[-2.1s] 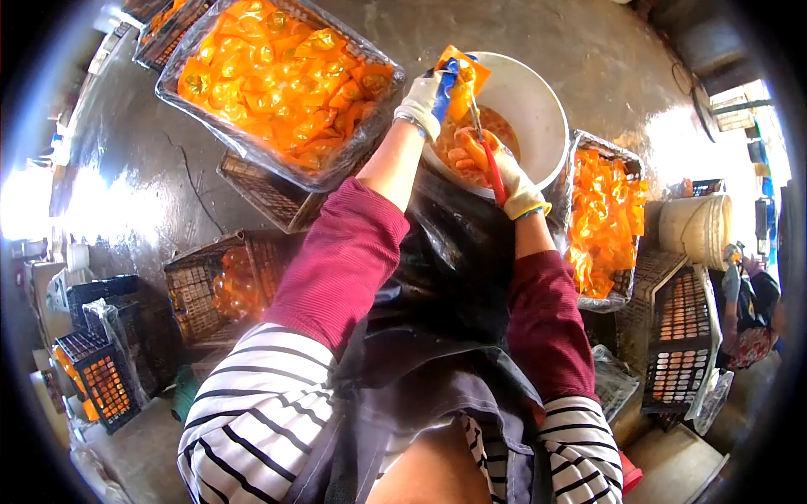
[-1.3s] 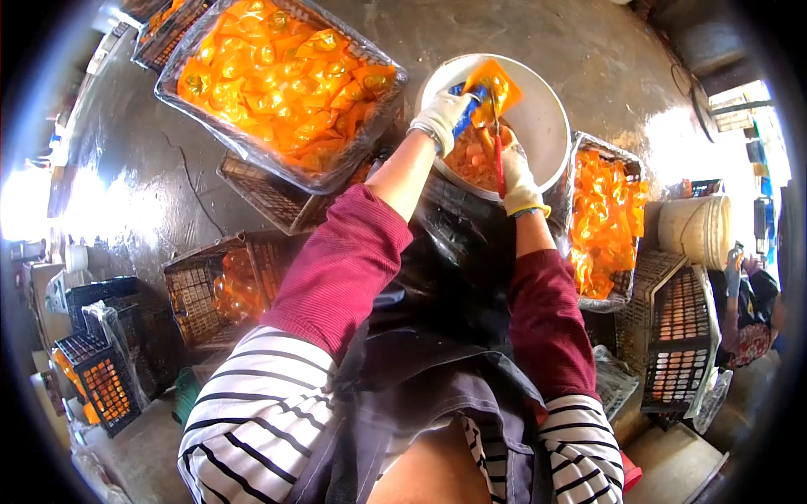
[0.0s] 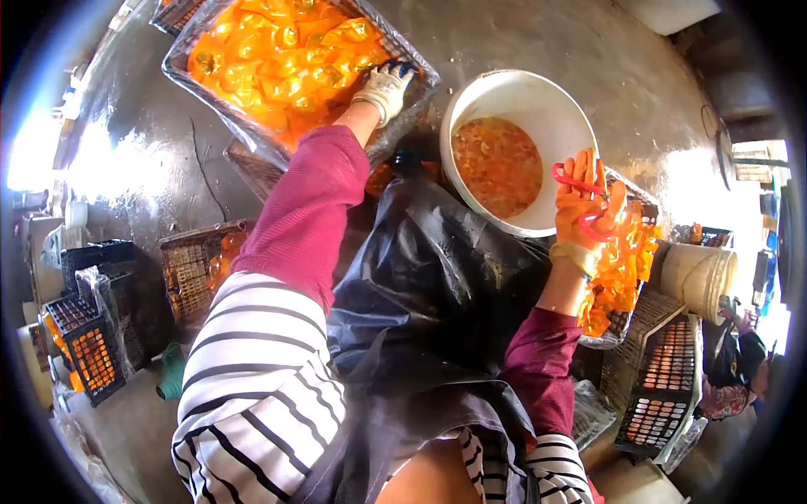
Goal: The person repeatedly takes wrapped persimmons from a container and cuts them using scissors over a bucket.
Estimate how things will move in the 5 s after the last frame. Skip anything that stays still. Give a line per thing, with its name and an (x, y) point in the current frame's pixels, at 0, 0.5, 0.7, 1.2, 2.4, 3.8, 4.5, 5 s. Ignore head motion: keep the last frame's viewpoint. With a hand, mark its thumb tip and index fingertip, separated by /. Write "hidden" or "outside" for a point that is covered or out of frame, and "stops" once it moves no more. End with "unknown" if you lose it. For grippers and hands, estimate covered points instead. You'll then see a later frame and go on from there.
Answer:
red-handled scissors: (598, 197) (576, 187) (568, 189) (557, 178) (525, 182) (541, 168) (553, 176) (572, 166)
orange-wrapped persimmon bunch: hidden hidden hidden (310, 89) (524, 123) (535, 113) (543, 136) (572, 112)
left hand: (397, 90)/(413, 64) (403, 100)/(406, 84) (400, 97)/(404, 84) (291, 73)/(320, 67) (518, 74)/(547, 99) (521, 109)/(519, 105) (559, 132)/(546, 136) (532, 137)/(526, 125)
right hand: (625, 186)/(598, 157) (591, 169)/(567, 152) (584, 169)/(562, 155) (563, 168)/(540, 157) (504, 180)/(506, 156) (530, 165)/(524, 158) (543, 171)/(536, 166) (571, 171)/(565, 163)

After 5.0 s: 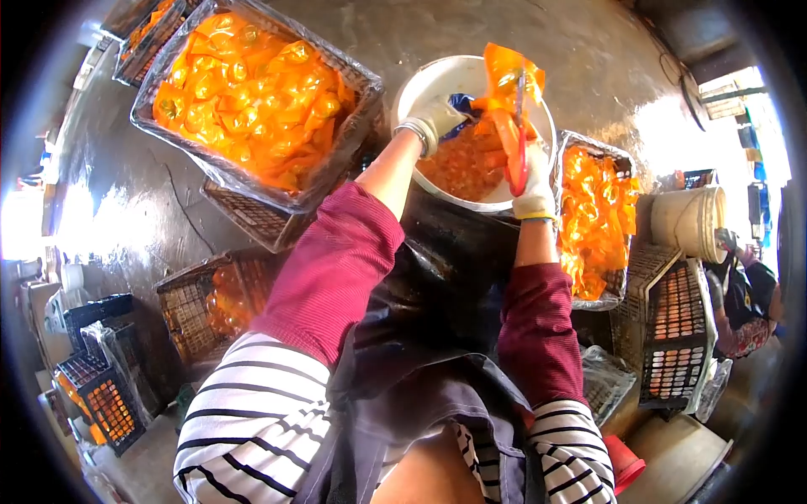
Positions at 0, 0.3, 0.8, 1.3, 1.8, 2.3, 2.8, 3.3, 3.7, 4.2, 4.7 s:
red-handled scissors: (521, 132) (512, 137) (525, 141) (488, 141) (496, 141) (498, 137) (503, 153) (533, 162) (549, 155) (514, 151) (507, 143)
orange-wrapped persimmon bunch: (509, 81) (493, 84) (494, 92) (466, 78) (478, 85) (477, 86) (490, 85) (565, 105) hidden hidden hidden
left hand: (475, 114)/(469, 104) (492, 117)/(489, 97) (488, 95)/(485, 92) (456, 61)/(456, 69) (471, 98)/(468, 83) (467, 84)/(463, 72) (511, 104)/(500, 91) (345, 96)/(314, 77) (332, 112)/(336, 99) (310, 89)/(323, 80) (341, 104)/(326, 109)
right hand: (521, 136)/(514, 131) (519, 136)/(501, 132) (510, 142)/(503, 141) (474, 135)/(469, 134) (485, 138)/(479, 132) (483, 132)/(473, 139) (496, 136)/(477, 145) (554, 132)/(523, 123) (579, 144)/(545, 118) (535, 140)/(505, 121) (512, 118)/(486, 115)

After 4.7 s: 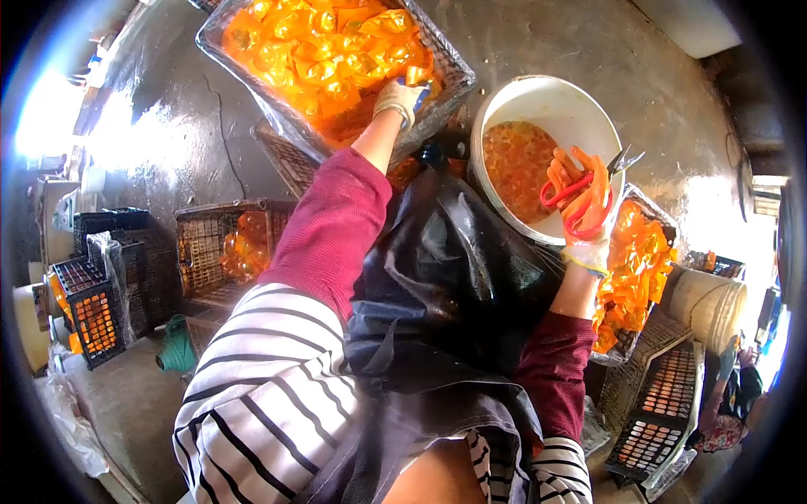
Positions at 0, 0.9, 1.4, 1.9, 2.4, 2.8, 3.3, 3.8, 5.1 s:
red-handled scissors: (588, 186) (529, 174) (565, 179) (554, 180) (563, 178) (583, 186) (572, 180) (583, 185) (603, 212)
orange-wrapped persimmon: (417, 78) (517, 92) (565, 115) (556, 129) (564, 117) (578, 126) (575, 126) (583, 130) hidden
left hand: (426, 87)/(407, 87) (510, 92)/(501, 80) (560, 126)/(556, 111) (540, 135)/(530, 121) (554, 111)/(543, 111) (573, 117)/(573, 123) (570, 122)/(564, 115) (577, 127)/(578, 134) (336, 87)/(345, 79)
right hand: (601, 165)/(576, 152) (519, 174)/(517, 160) (556, 167)/(551, 157) (545, 174)/(549, 166) (551, 169)/(540, 172) (577, 176)/(568, 172) (565, 175)/(561, 168) (581, 177)/(573, 167) (623, 190)/(599, 173)

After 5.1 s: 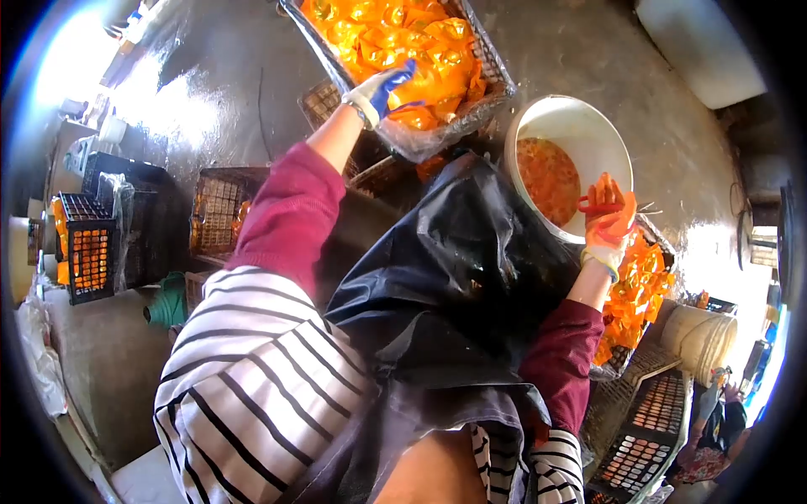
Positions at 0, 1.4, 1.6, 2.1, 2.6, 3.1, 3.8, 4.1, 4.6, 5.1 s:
red-handled scissors: (614, 212) (581, 182) (577, 181) (571, 184) (577, 181) (582, 192) (583, 185) (606, 210) (630, 210) (614, 192)
orange-wrapped persimmon: (416, 88) (584, 140) (583, 141) (579, 147) (583, 147) (593, 143) (589, 150) (641, 171) hidden hidden
left hand: (407, 66)/(414, 63) (562, 143)/(561, 141) (558, 138)/(556, 140) (550, 146)/(552, 143) (562, 133)/(557, 140) (591, 136)/(591, 146) (584, 136)/(588, 142) (617, 127)/(621, 136) (435, 30)/(416, 12) (458, 56)/(451, 50)
right hand: (632, 193)/(612, 178) (571, 177)/(570, 173) (569, 178)/(569, 175) (554, 187)/(565, 180) (569, 179)/(567, 174) (584, 174)/(572, 169) (575, 182)/(575, 180) (617, 192)/(605, 185) (654, 206)/(638, 176) (634, 180)/(617, 164)

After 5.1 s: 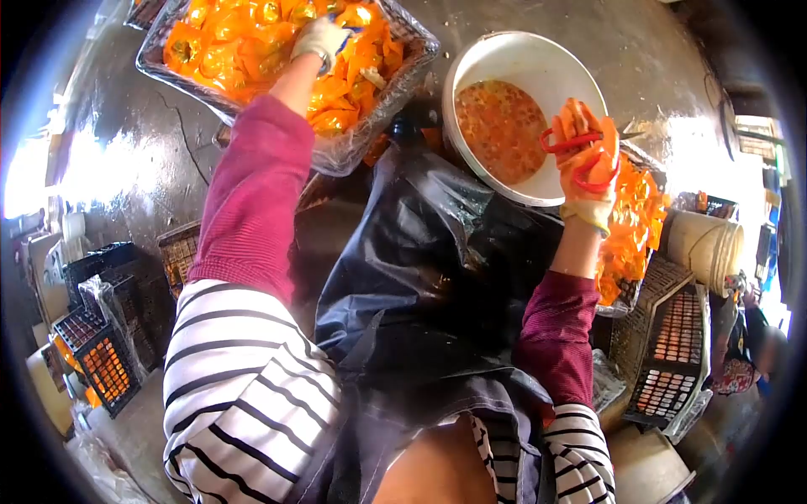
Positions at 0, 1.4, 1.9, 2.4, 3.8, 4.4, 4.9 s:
red-handled scissors: (589, 145) (585, 148) (574, 147) (558, 150) (553, 136) stops
orange-wrapped persimmon: hidden (388, 62) (369, 53) (452, 32) (552, 87) (559, 104) (549, 104)
left hand: (354, 27)/(346, 21) (404, 78)/(388, 62) (366, 41)/(368, 30) (463, 38)/(459, 33) (518, 88)/(512, 87) (558, 71)/(562, 85) (530, 88)/(517, 84)
right hand: (611, 127)/(586, 108) (596, 137)/(574, 121) (578, 133)/(559, 121) (549, 133)/(538, 124) (547, 130)/(539, 124) (546, 124)/(531, 126) (543, 135)/(538, 135)

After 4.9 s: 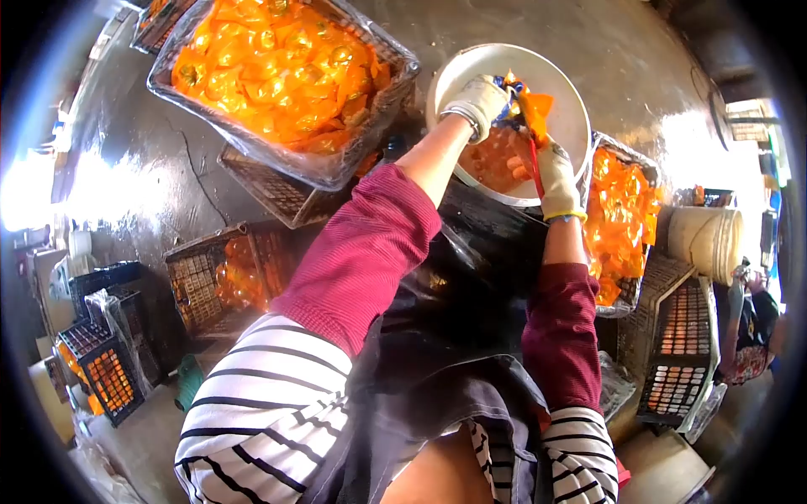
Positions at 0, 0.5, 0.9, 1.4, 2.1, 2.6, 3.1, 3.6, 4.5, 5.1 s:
red-handled scissors: (532, 144) (535, 136) (567, 147) (605, 174) (557, 157) (517, 147) (521, 143) (526, 143) (528, 159) (595, 169)
orange-wrapped persimmon: (527, 108) (533, 101) (563, 95) hidden hidden hidden hidden hidden hidden hidden
orange-wrapped persimmon: hidden hidden hidden hidden (328, 70) (505, 92) (507, 91) (511, 89) (521, 90) (637, 152)
left hand: (507, 95)/(496, 94) (524, 93)/(519, 95) (455, 69)/(455, 66) (336, 150)/(325, 132) (302, 54)/(316, 59) (488, 57)/(492, 65) (507, 80)/(506, 82) (497, 86)/(500, 84) (540, 110)/(519, 98) (404, 83)/(386, 70)
right hand: (522, 138)/(518, 139) (527, 138)/(522, 130) (558, 136)/(554, 129) (632, 174)/(606, 138) (568, 129)/(544, 122) (501, 142)/(497, 137) (510, 138)/(504, 135) (506, 138)/(503, 137) (520, 138)/(500, 148) (633, 155)/(603, 129)

